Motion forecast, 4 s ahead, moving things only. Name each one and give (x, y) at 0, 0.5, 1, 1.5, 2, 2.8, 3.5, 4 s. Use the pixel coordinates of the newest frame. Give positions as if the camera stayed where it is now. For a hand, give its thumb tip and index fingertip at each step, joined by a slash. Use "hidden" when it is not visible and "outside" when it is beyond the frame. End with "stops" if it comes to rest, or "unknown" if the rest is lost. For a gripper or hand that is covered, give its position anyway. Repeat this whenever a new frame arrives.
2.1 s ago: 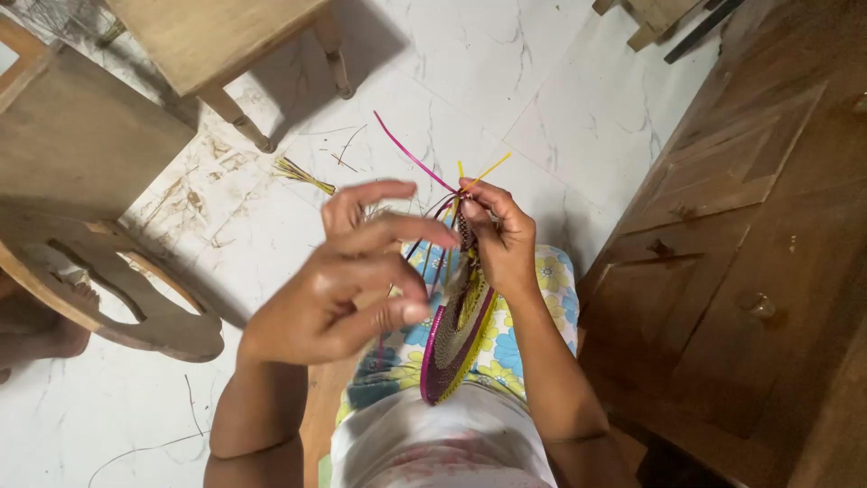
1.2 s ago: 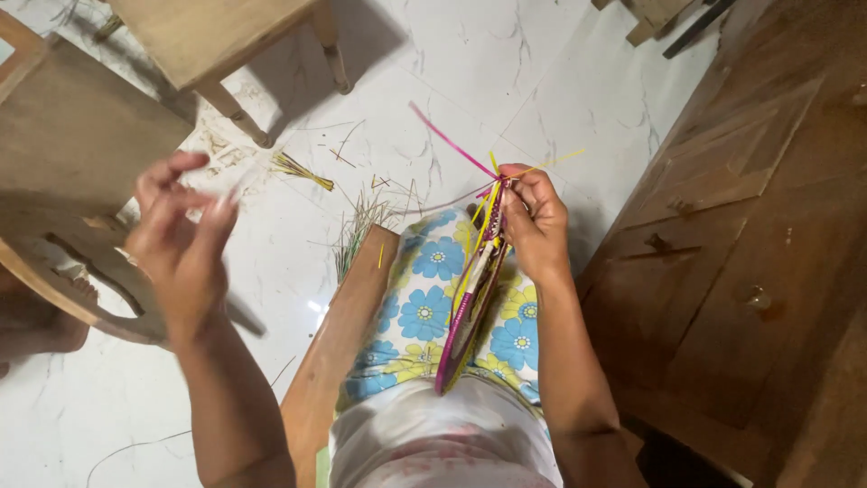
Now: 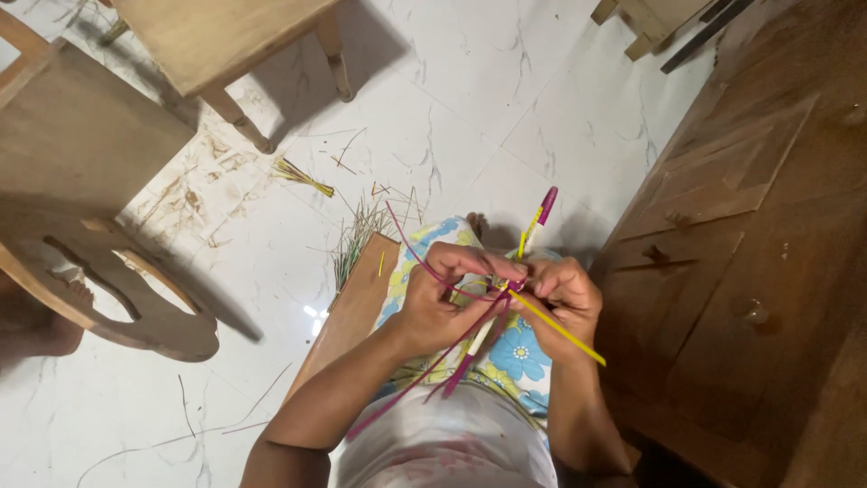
left hand: (514, 299)/(486, 273) (530, 310)/(511, 289) (521, 306)/(505, 280) (520, 309)/(520, 307) (526, 331)/(523, 312) (525, 318)/(528, 306) (511, 316)/(508, 313) (478, 304)/(493, 301)
right hand: (507, 298)/(543, 293) (514, 320)/(517, 312) (519, 320)/(515, 327) (541, 327)/(554, 328) (558, 308)/(561, 307) (558, 323)/(555, 326) (500, 356)/(501, 346) (500, 330)/(519, 328)

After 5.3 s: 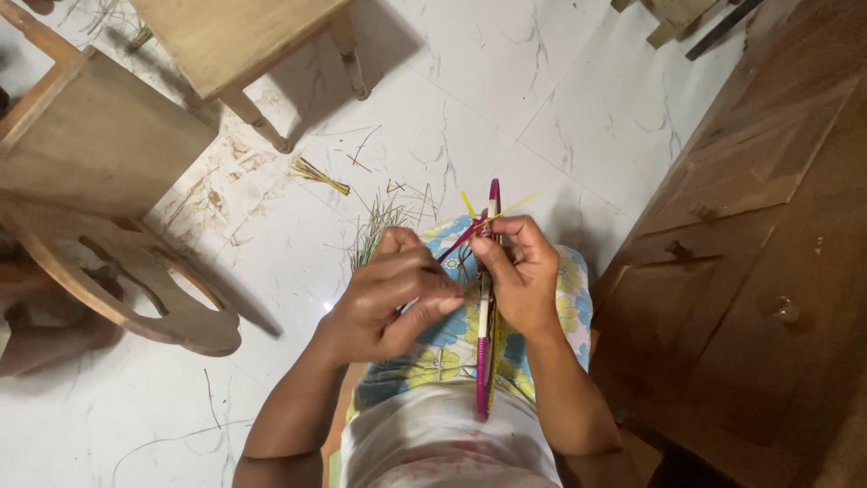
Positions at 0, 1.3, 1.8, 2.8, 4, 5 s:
round woven fan with magenta and yellow strands: (486, 301) (481, 303) (473, 293) (472, 294) (455, 293) (458, 294)
left hand: (453, 301)/(457, 301) (465, 223)/(469, 210) (442, 202)/(447, 195) (442, 202)/(450, 194) (421, 175)/(427, 171) (434, 198)/(433, 184)
right hand: (480, 240)/(490, 229) (470, 225)/(477, 219) (509, 226)/(501, 223) (481, 235)/(481, 254) (448, 216)/(453, 231) (453, 219)/(455, 243)

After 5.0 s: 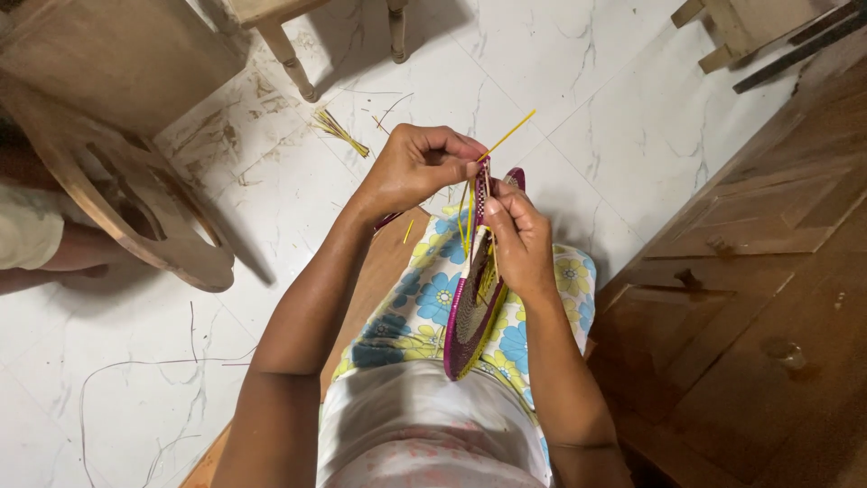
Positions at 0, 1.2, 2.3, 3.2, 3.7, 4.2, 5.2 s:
left hand: (479, 174)/(481, 159) (472, 176)/(482, 161) (481, 178)/(486, 169) (487, 182)/(492, 171) (490, 183)/(494, 176) (482, 182)/(489, 175) (482, 192)/(493, 178)
right hand: (491, 200)/(486, 225) (493, 208)/(486, 237) (496, 197)/(498, 217) (497, 218)/(490, 240) (499, 215)/(496, 238) (502, 199)/(503, 219) (498, 212)/(495, 238)

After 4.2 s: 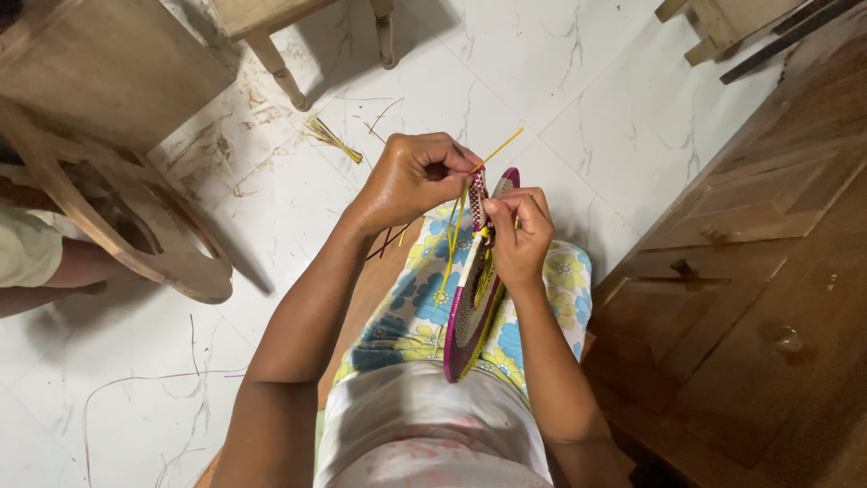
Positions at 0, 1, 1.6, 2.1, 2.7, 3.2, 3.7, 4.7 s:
left hand: (470, 180)/(476, 173) (471, 190)/(481, 176) (477, 192)/(482, 179) (469, 187)/(476, 184) (476, 191)/(487, 186) (481, 193)/(501, 196) (490, 238)/(506, 234) (478, 222)/(491, 209)
right hand: (492, 196)/(493, 217) (488, 209)/(486, 235) (489, 201)/(494, 224) (492, 201)/(496, 224) (499, 196)/(504, 222) (487, 212)/(492, 226) (485, 221)/(485, 237) (476, 223)/(483, 234)

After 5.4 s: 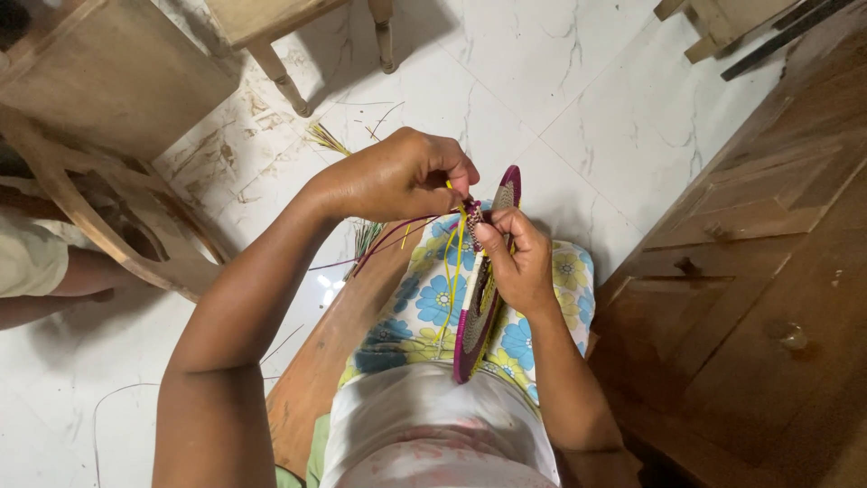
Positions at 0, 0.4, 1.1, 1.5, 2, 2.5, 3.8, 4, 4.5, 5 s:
round woven fan with magenta and yellow strands: (484, 279) (481, 279) (484, 278) (483, 278) (477, 278) (476, 277) (482, 276) (490, 277) (526, 282) (542, 287)
left hand: (457, 203)/(462, 200) (460, 209)/(459, 203) (457, 210)/(456, 206) (453, 208)/(454, 206) (451, 209)/(449, 207) (454, 215)/(447, 199) (460, 210)/(461, 210) (485, 205)/(491, 200) (522, 208)/(556, 207) (553, 239)/(567, 224)
right hand: (480, 224)/(493, 245) (482, 223)/(493, 246) (483, 222)/(496, 248) (480, 223)/(494, 247) (478, 231)/(491, 252) (492, 234)/(493, 254) (515, 216)/(503, 224) (522, 224)/(534, 218) (535, 226)/(548, 230) (543, 243)/(559, 244)

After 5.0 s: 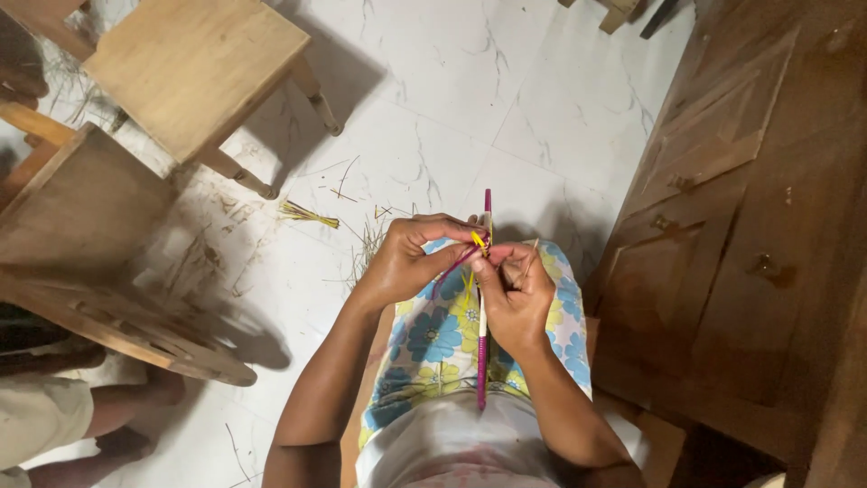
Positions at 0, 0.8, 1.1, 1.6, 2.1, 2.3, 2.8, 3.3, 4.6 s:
round woven fan with magenta and yellow strands: (485, 301) (487, 301) (484, 299) (484, 300) (482, 288) (495, 295) (509, 300) stops
thin weaving needle: (530, 262) (531, 253) (533, 267) (537, 263) hidden hidden hidden (569, 215) (575, 212)
left hand: (476, 255)/(483, 238) (476, 248)/(480, 244) (464, 248)/(470, 239) (474, 270)/(479, 247) (480, 214)/(476, 211) (512, 194)/(511, 193) (518, 212)/(526, 191) (516, 170)/(525, 172) (529, 195)/(526, 199)
right hand: (477, 259)/(491, 256) (485, 267)/(493, 269) (487, 289)/(496, 290) (480, 277)/(488, 278) (493, 270)/(498, 274) (533, 221)/(538, 198) (532, 215)/(543, 179) (524, 222)/(538, 187) (542, 214)/(543, 187)

